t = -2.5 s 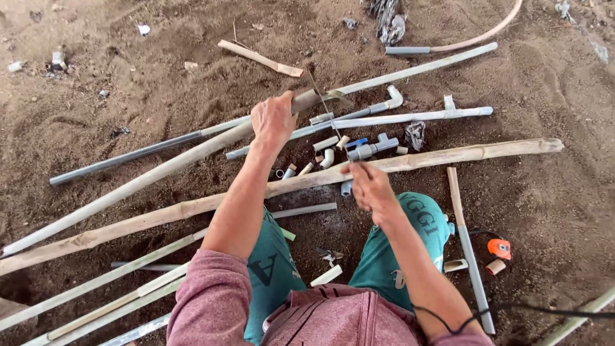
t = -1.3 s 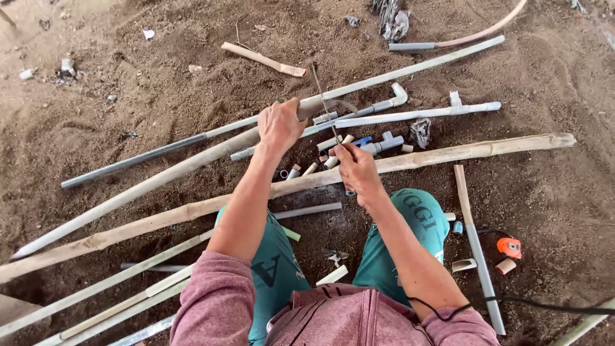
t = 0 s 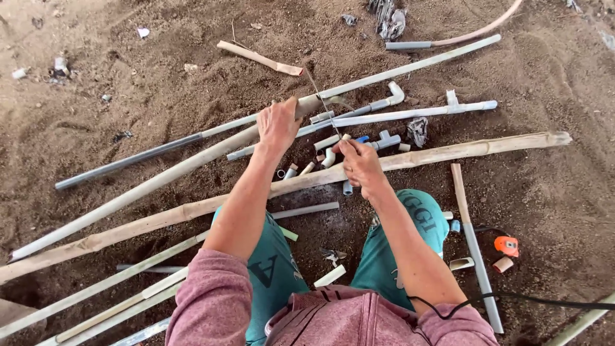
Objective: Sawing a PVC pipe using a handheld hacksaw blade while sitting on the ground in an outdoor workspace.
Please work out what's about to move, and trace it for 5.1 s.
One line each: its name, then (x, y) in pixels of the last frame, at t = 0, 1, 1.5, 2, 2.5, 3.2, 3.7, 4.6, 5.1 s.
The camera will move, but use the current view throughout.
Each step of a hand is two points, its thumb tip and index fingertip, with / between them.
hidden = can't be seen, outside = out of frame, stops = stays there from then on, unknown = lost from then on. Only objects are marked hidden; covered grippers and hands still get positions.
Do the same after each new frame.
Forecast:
left hand: (296, 117)/(293, 111) (305, 125)/(303, 117) (301, 122)/(296, 116) (298, 119)/(295, 114) (306, 126)/(300, 124) (293, 117)/(291, 117) (292, 117)/(290, 116) (301, 128)/(296, 121) (303, 131)/(301, 129)
right hand: (342, 143)/(334, 152) (342, 140)/(334, 147) (336, 140)/(329, 149) (335, 133)/(327, 143) (338, 132)/(330, 143) (334, 159)/(327, 169) (331, 153)/(324, 163) (336, 146)/(328, 157) (334, 144)/(327, 154)

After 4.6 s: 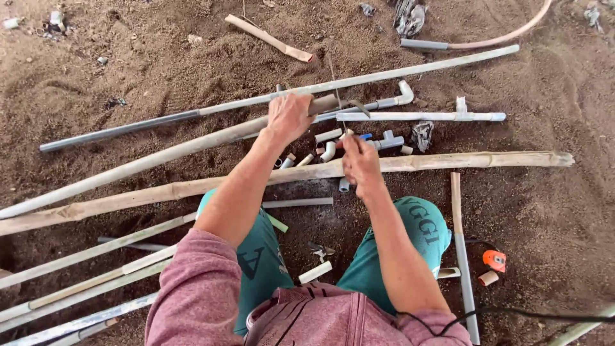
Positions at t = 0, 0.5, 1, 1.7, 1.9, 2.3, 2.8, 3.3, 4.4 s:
thin hacksaw blade: (339, 102) (342, 97) (337, 100) (338, 105) (338, 104) (339, 104) (333, 109) (333, 116) (344, 108)
left hand: (312, 116)/(308, 108) (315, 119)/(312, 116) (308, 111)/(305, 110) (311, 118)/(306, 114) (307, 109)/(305, 110) (308, 113)/(306, 113) (299, 98)/(296, 98) (303, 101)/(296, 98) (308, 101)/(303, 89)
right hand: (348, 137)/(338, 147) (346, 135)/(337, 144) (344, 140)/(334, 152) (345, 141)/(335, 152) (343, 143)/(334, 155) (344, 142)/(334, 155) (339, 152)/(332, 164) (336, 155)/(329, 166) (358, 152)/(346, 160)

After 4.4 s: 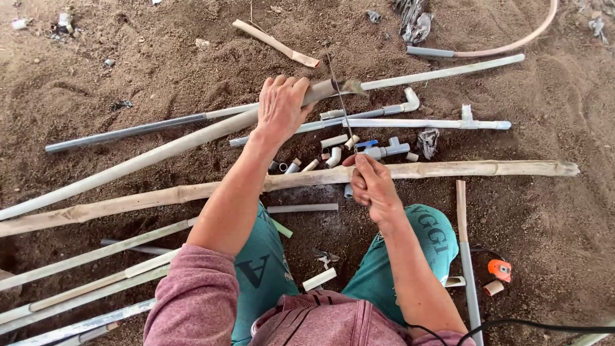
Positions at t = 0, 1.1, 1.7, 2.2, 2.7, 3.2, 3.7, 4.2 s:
long dirty gray PVC pipe: (171, 149) (176, 152) (173, 156) (169, 153) (155, 154) (146, 156) stops
thin hacksaw blade: (344, 111) (343, 118) (343, 98) (339, 99) (338, 95) (332, 83) stops
left hand: (308, 103)/(303, 91) (312, 110)/(304, 102) (313, 111)/(305, 102) (317, 108)/(310, 105) (311, 102)/(306, 103) (310, 100)/(302, 94) stops
right hand: (358, 154)/(346, 162) (354, 169)/(344, 177) (356, 143)/(342, 150) (352, 145)/(341, 152) (348, 135)/(339, 143) (340, 121)/(332, 129) stops

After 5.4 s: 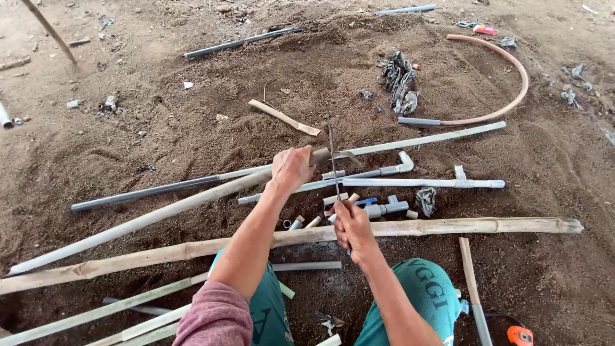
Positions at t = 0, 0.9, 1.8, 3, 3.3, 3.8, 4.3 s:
long dirty gray PVC pipe: (173, 209) (184, 220) (190, 220) (196, 220) (197, 220) (198, 215) (198, 215)
left hand: (307, 165)/(309, 162) (319, 184)/(316, 182) (318, 187)/(316, 183) (322, 193)/(319, 193) (322, 191)/(317, 192) (322, 183)/(314, 185) (319, 186)/(318, 186)
right hand: (337, 202)/(333, 211) (340, 198)/(335, 206) (343, 204)/(336, 213) (342, 206)/(334, 215) (341, 206)/(333, 213) (345, 210)/(335, 217) (346, 212)/(336, 220)

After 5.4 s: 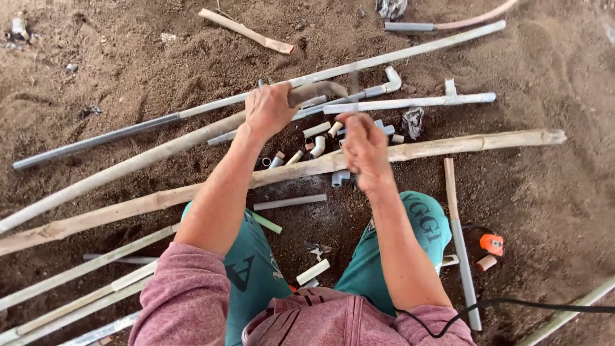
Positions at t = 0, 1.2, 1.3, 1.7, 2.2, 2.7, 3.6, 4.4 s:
long dirty gray PVC pipe: (158, 155) (166, 152) (166, 151) (166, 151) (166, 148) (164, 138) (165, 134) (163, 152)
thin hacksaw blade: (355, 98) (341, 72) (332, 79) (303, 76) (305, 81) (313, 92) (332, 91) (325, 88)
left hand: (293, 102)/(288, 100) (301, 110)/(303, 111) (300, 110)/(303, 111) (297, 108)/(302, 109) (298, 100)/(302, 102) (295, 90)/(297, 87) (296, 76)/(298, 76) (295, 100)/(296, 98)
right hand: (351, 116)/(339, 118) (339, 118)/(340, 102) (332, 120)/(339, 98) (320, 135)/(333, 106) (311, 136)/(325, 108) (328, 139)/(324, 145) (344, 134)/(335, 144) (332, 125)/(325, 139)

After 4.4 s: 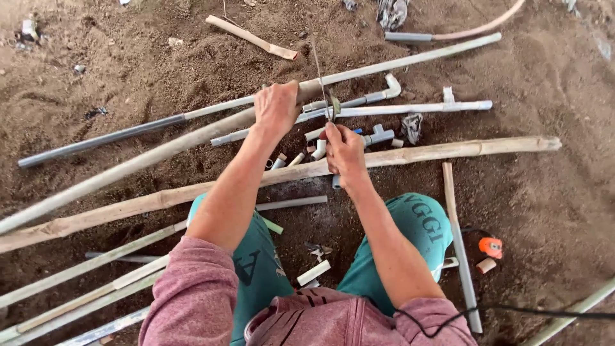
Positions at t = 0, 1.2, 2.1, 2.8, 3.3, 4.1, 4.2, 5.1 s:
long dirty gray PVC pipe: (161, 152) (158, 156) (168, 135) (182, 133) (192, 131) (176, 140) (176, 137) (182, 136)
thin hacksaw blade: (322, 88) (319, 85) (314, 101) (329, 107) (342, 97) (324, 100) (322, 95) (330, 92)
left hand: (293, 101)/(294, 99) (291, 104)/(288, 97) (283, 88)/(278, 83) unknown
right hand: (329, 125)/(322, 139) (327, 125)/(317, 142) (320, 140)/(315, 156) (334, 140)/(329, 154) (340, 124)/(335, 138) (325, 139)/(320, 153) (325, 139)/(320, 152) (335, 127)/(329, 143)

